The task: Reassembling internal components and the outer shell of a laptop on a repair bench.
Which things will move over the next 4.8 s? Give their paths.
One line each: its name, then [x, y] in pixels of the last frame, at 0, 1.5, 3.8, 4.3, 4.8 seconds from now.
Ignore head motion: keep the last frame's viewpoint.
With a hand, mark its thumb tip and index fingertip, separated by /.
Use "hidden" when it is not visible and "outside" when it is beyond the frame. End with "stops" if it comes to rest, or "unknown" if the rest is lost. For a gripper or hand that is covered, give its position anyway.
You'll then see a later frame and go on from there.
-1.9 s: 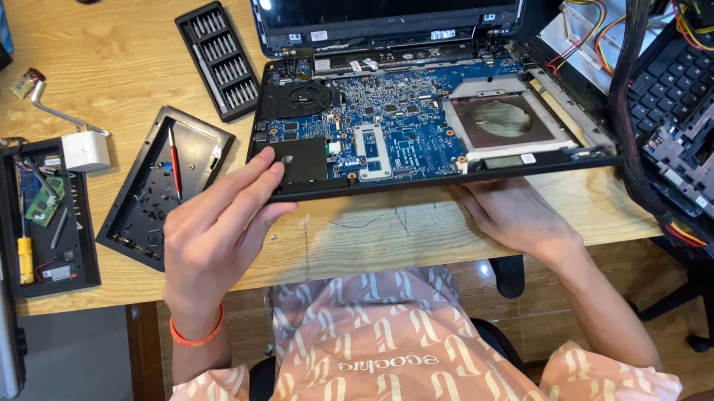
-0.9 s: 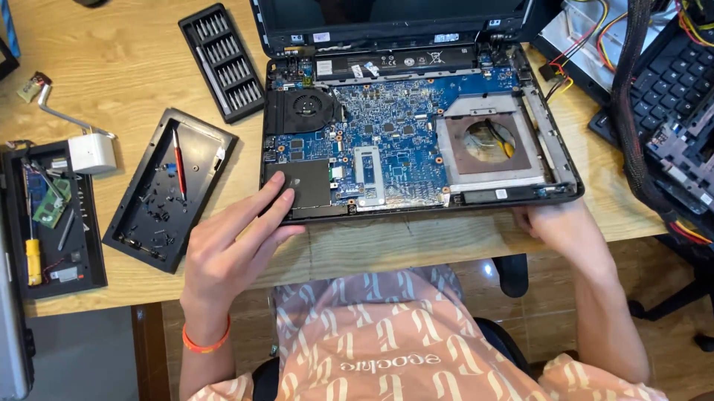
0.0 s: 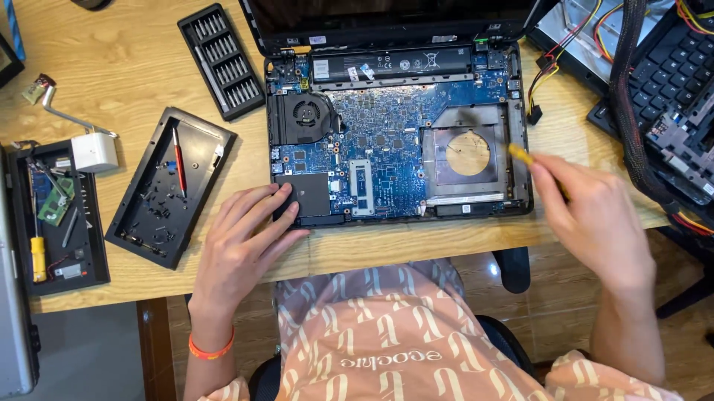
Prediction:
black Dell laptop: [396, 131] [400, 111] stops
yellow-handled screwdriver: [527, 159] [610, 143] hidden hidden hidden
laptop palmrest panel: [686, 156] [686, 156] [686, 156] [682, 108] [680, 83]
left hand: [303, 233]/[294, 205] [308, 234]/[296, 211] [309, 228]/[299, 204] [309, 228]/[299, 206] [350, 239]/[343, 195]
right hand: [532, 173]/[534, 160] [602, 116]/[599, 109] unknown

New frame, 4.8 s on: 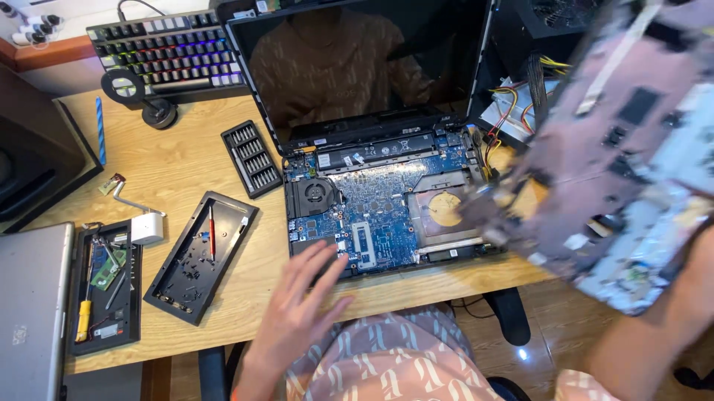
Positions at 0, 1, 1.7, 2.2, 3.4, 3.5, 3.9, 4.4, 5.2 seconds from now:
laptop palmrest panel: [614, 156] [397, 187] [383, 209] [383, 210] [387, 210] [387, 208] [384, 209] stops
left hand: [351, 296]/[343, 255] [218, 256]/[243, 207] [332, 282]/[295, 218] [331, 282]/[295, 222] [331, 257]/[305, 225] [331, 257]/[307, 214] [340, 263]/[320, 209] [355, 280]/[357, 232] [360, 281]/[357, 231]
right hand: outside/[697, 185] [438, 245]/[420, 231] [413, 272]/[375, 253] [423, 261]/[410, 234] [446, 183]/[457, 137] [441, 182]/[452, 136] [441, 179]/[448, 137] [443, 178]/[441, 135] [503, 177]/[496, 153]

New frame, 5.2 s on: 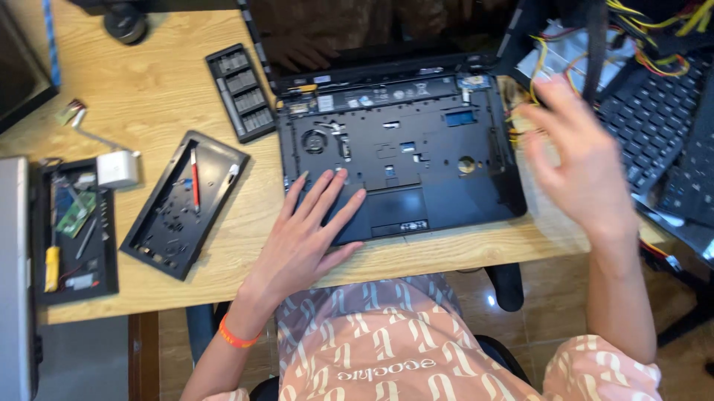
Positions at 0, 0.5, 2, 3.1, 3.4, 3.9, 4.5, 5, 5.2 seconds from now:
laptop palmrest panel: [399, 169] [409, 186] stops
black laptop keyboard: [689, 178] outside outside [389, 125] [395, 128] [395, 131] [396, 138] stops
left hand: [363, 245]/[364, 191] [363, 238]/[371, 189] [355, 228]/[360, 189] [319, 146]/[316, 96] [322, 148]/[296, 75] [330, 151]/[316, 98] [339, 164]/[319, 107] [342, 166]/[354, 122] [354, 170]/[354, 115]
right hand: [533, 140]/[529, 111] [682, 145]/outside outside [471, 118]/[477, 65] [476, 117]/[480, 70] [463, 125]/[472, 76] [462, 123]/[468, 87] [456, 128]/[459, 84] [456, 121]/[463, 75]

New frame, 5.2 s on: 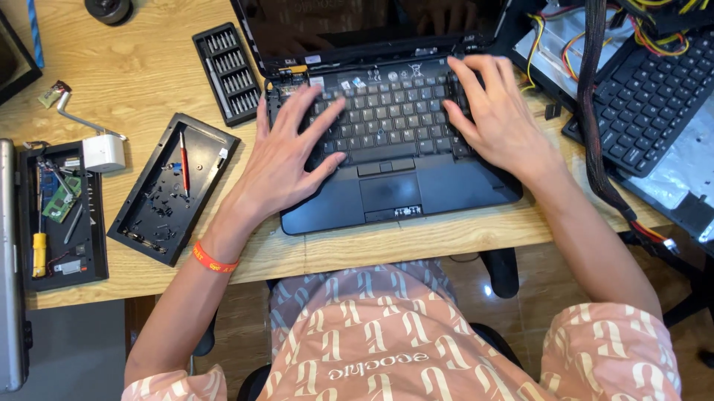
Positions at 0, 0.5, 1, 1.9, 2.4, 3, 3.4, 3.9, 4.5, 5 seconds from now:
black keyboard bezel frame: hidden hidden hidden outside [670, 49] outside [397, 31] [382, 45] [389, 62] [387, 71]
left hand: [342, 158]/[341, 99] [344, 165]/[340, 96] [348, 162]/[339, 101] [348, 151]/[345, 98] [336, 128]/[323, 81] [331, 135]/[321, 111] [223, 88]/[195, 41] [273, 110]/[260, 84] [275, 121]/[268, 113] [291, 139]/[263, 68]
right hand: [447, 105]/[454, 57] [445, 108]/[459, 63] [452, 106]/[453, 82] outside unknown

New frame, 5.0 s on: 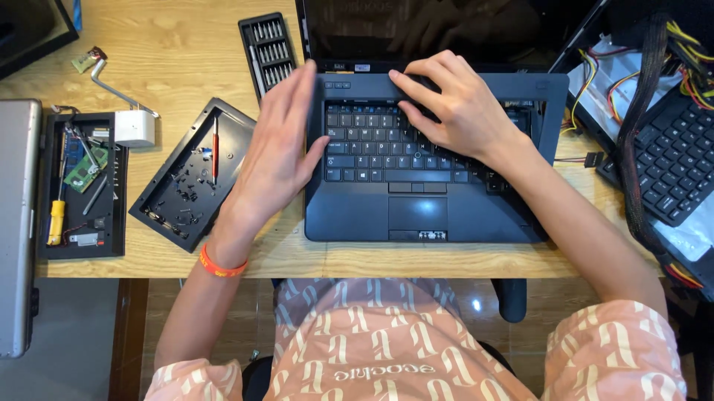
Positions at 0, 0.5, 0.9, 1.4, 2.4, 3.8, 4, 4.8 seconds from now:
black keyboard bezel frame: [435, 87] [434, 89] [429, 91] [430, 90] [432, 103] [456, 124] [456, 124] hidden
left hand: [325, 139]/[310, 64] [317, 144]/[336, 98] [318, 142]/[333, 94] [349, 148]/[333, 91] [386, 173]/[385, 116] [411, 269]/[430, 195] [401, 259]/[430, 220] [394, 247]/[429, 235]
right hand: [404, 109]/[394, 75] [409, 106]/[402, 85] [517, 94]/[513, 93] [510, 104]/[507, 84] [458, 143]/[501, 90] unknown

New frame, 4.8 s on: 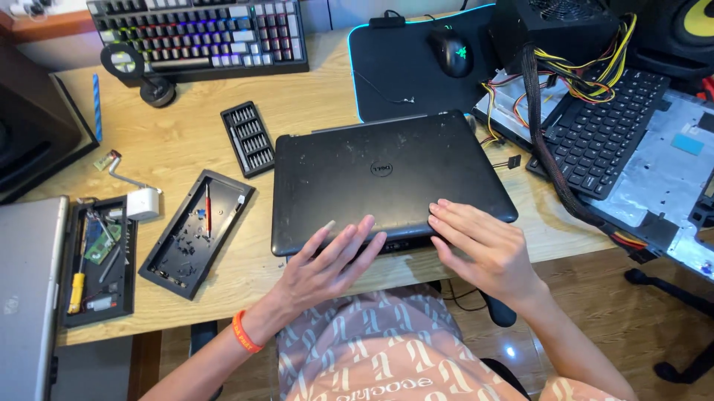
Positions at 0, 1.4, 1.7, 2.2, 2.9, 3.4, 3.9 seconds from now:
black Dell laptop: [390, 184] [395, 179] [399, 172] [382, 170] [433, 123] [450, 127] [450, 151]
left hand: [357, 255]/[380, 236] [369, 246]/[367, 216] [366, 225]/[365, 193] [282, 253]/[282, 233] [327, 204]/[301, 163] [318, 153]/[282, 94] [308, 148]/[323, 137]
right hand: [437, 237]/[433, 218] [415, 235]/[383, 190] [428, 197]/[392, 166] [434, 194]/[407, 148] [444, 155]/[453, 134] [518, 123]/[515, 112] [488, 131]/[466, 130]

